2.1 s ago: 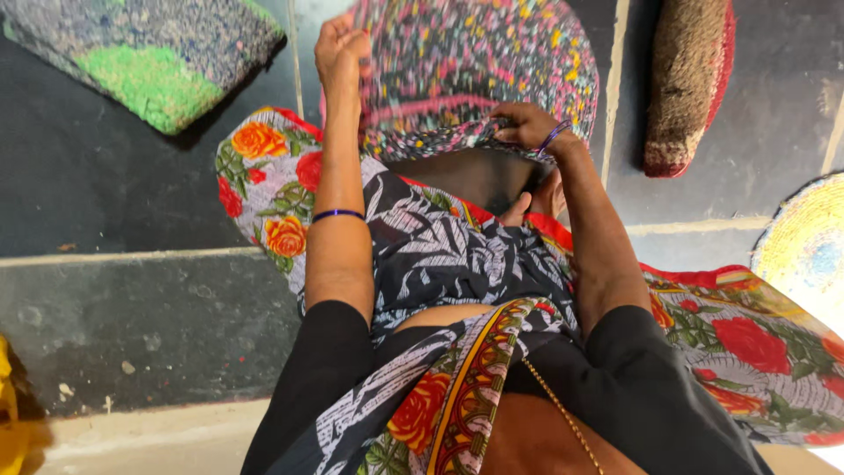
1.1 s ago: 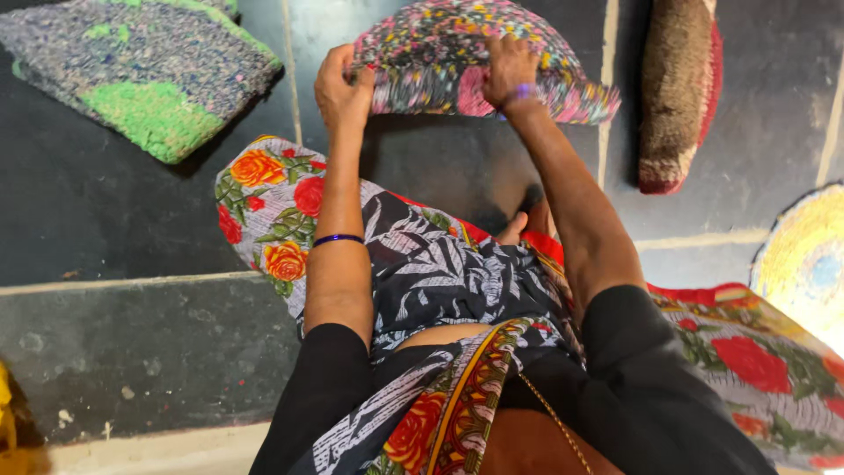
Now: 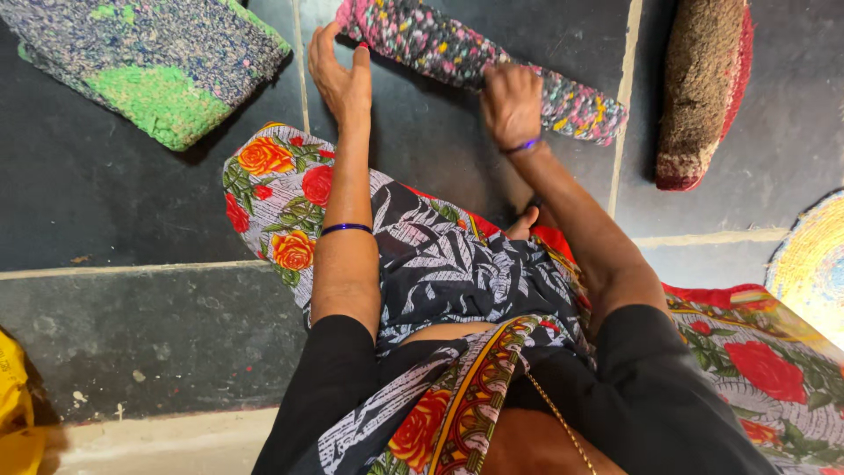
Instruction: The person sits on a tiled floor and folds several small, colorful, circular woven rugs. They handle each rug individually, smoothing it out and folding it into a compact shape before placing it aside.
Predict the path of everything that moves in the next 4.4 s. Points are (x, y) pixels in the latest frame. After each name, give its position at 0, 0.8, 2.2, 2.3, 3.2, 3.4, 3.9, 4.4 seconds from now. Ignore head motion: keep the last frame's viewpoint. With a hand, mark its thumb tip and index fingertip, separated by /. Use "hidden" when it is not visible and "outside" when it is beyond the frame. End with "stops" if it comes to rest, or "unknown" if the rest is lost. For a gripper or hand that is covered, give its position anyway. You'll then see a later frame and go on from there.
black and pink speckled round rug: (477, 66) hidden (672, 48) stops
green and gray round rug: (148, 61) (148, 61) (534, 88) (524, 114) (569, 30) (567, 34) (499, 22) (472, 17)
left hand: (360, 48)/(334, 26) (350, 46)/(334, 27) (469, 123)/(498, 105) (467, 149)/(500, 147) (516, 92)/(512, 58) (489, 123)/(493, 105) (422, 88)/(420, 67) (420, 111)/(426, 96)

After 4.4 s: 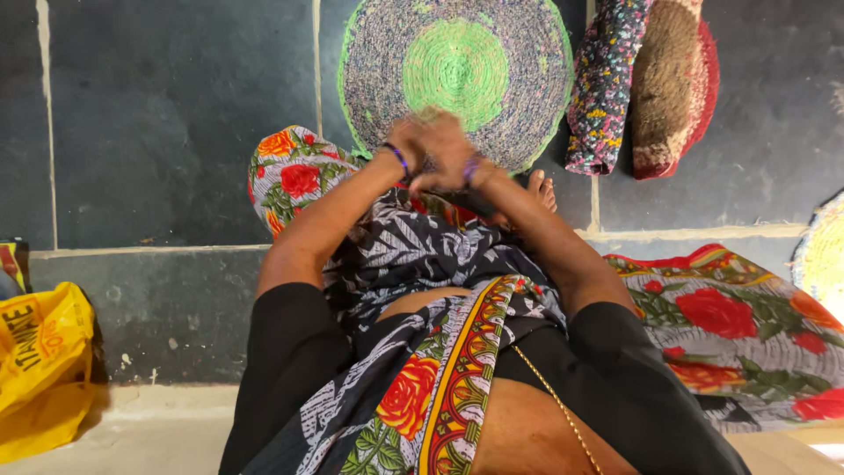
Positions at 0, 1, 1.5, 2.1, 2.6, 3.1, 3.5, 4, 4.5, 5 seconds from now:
green and gray round rug: (456, 71) (472, 40) (477, 38) (469, 59) (471, 63) (463, 113) (462, 120) (454, 88) (454, 114) (452, 115)
left hand: (421, 151)/(426, 139) (359, 89)/(344, 73) (354, 80)/(337, 65) (363, 95)/(339, 74) (369, 105)/(355, 87) (368, 102)/(346, 83) (356, 103)/(354, 98) (353, 102)/(335, 83) stops
right hand: (413, 183)/(411, 130) (440, 127)/(460, 84) (409, 123)/(402, 98) (522, 169)/(508, 157) (386, 149)/(392, 123) (445, 236)/(436, 229) (465, 160)/(485, 130) (435, 96)/(455, 61) (394, 148)/(391, 121) (488, 134)/(521, 117)

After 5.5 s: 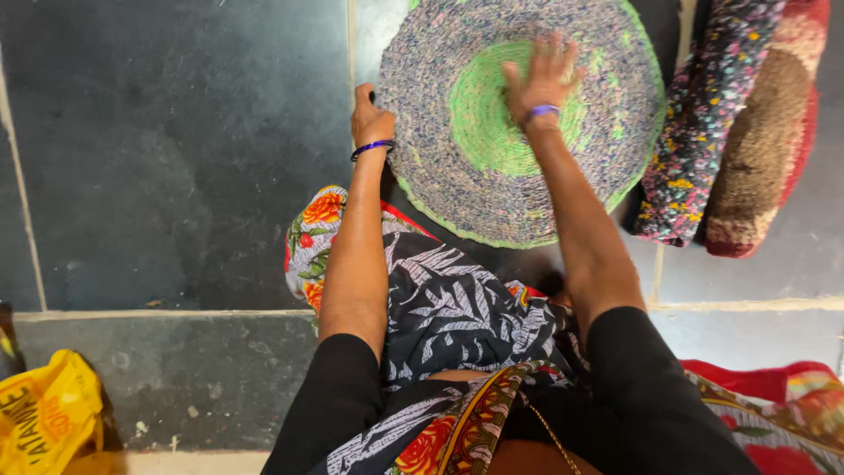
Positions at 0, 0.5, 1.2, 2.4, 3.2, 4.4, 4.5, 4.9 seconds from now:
green and gray round rug: (517, 108) (508, 143) (512, 145) (519, 140) (521, 138) (494, 71) (489, 80) (514, 103)
left hand: (383, 109)/(367, 85) (388, 110)/(361, 89) (390, 107)/(378, 96) (383, 102)/(382, 89) (391, 95)/(380, 84) (371, 73)/(390, 67) (364, 69)/(392, 65) (428, 106)/(414, 90)
right hand: (504, 68)/(537, 37) (430, 164)/(425, 128) (527, 98)/(577, 73) (450, 215)/(459, 169) (523, 153)/(546, 118) unknown

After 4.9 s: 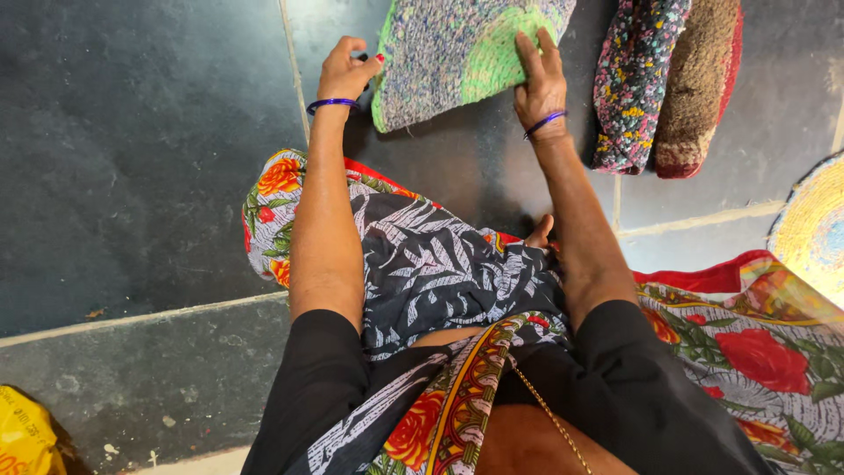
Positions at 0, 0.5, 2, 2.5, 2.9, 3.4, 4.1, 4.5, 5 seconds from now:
black and pink speckled round rug: (636, 79) (636, 79) (636, 79) (636, 79) (636, 79) (636, 79) (636, 79) (649, 69) (600, 42)
green and gray round rug: (468, 53) (426, 47) (513, 54) (475, 62) (442, 68) (393, 38) (269, 29) (271, 21) (205, 63)
left hand: (379, 60)/(362, 44) (368, 43)/(353, 14) (389, 69)/(393, 55) (387, 70)/(382, 77) (382, 71)/(373, 66) (337, 62)/(309, 14) (326, 39)/outside (366, 69)/(343, 4) (325, 61)/(279, 24)
right hand: (532, 79)/(516, 38) (558, 13)/(558, 16) (607, 74)/(597, 63) (536, 62)/(551, 49) (434, 111)/(461, 67) (458, 63)/(473, 40) (525, 34)/(557, 7) (615, 91)/(684, 65) (565, 73)/(604, 55)

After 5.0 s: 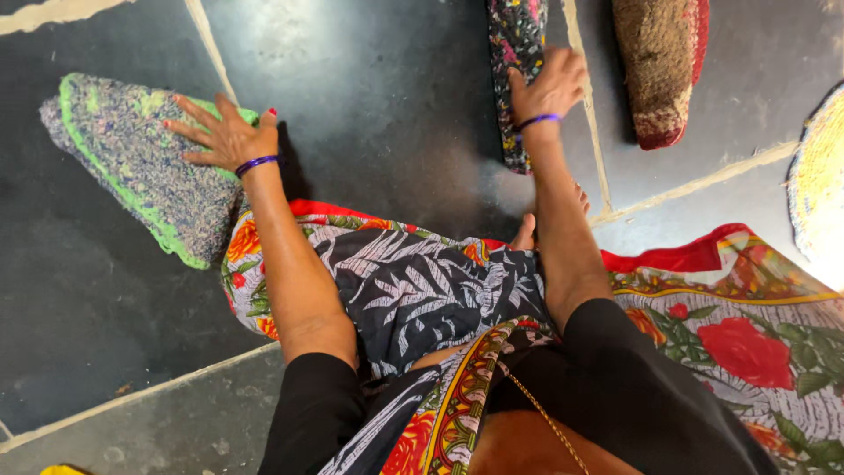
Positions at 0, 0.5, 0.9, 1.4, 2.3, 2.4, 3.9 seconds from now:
black and pink speckled round rug: (518, 59) (431, 80) (443, 97) (411, 107) (468, 67) (475, 64) (439, 100)
left hand: (272, 121)/(219, 98) (272, 122)/(228, 105) (270, 120)/(229, 105) (270, 111)/(233, 103) (277, 98)/(231, 87) (286, 92)/(241, 83) (281, 86)/(256, 71)
right hand: (510, 78)/(544, 53) (442, 116)/(462, 84) (506, 101)/(519, 63) (400, 140)/(401, 126) (523, 84)/(512, 51) (508, 89)/(513, 56) (399, 160)/(420, 116)

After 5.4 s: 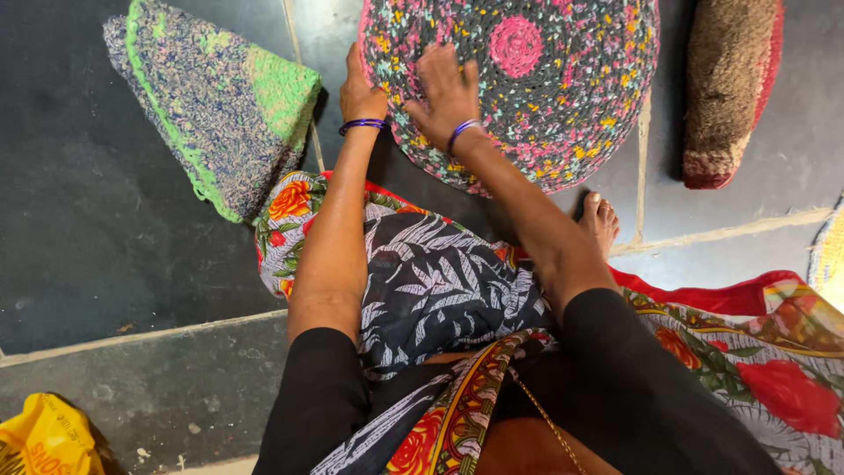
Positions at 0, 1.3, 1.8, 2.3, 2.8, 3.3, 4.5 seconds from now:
black and pink speckled round rug: (516, 47) (474, 64) (473, 67) (493, 94) (487, 98) (496, 87) (516, 78)
left hand: (374, 88)/(352, 42) (348, 75)/(315, 30) (353, 78)/(327, 29) (362, 91)/(322, 38) (369, 119)/(331, 59) (375, 71)/(342, 30) (383, 70)/(373, 45)
right hand: (411, 105)/(429, 56) (412, 171)/(409, 163) (592, 78)/(618, 81) (623, 72)/(630, 89) (623, 117)/(610, 131) (602, 128)/(630, 124) (513, 80)/(533, 61)

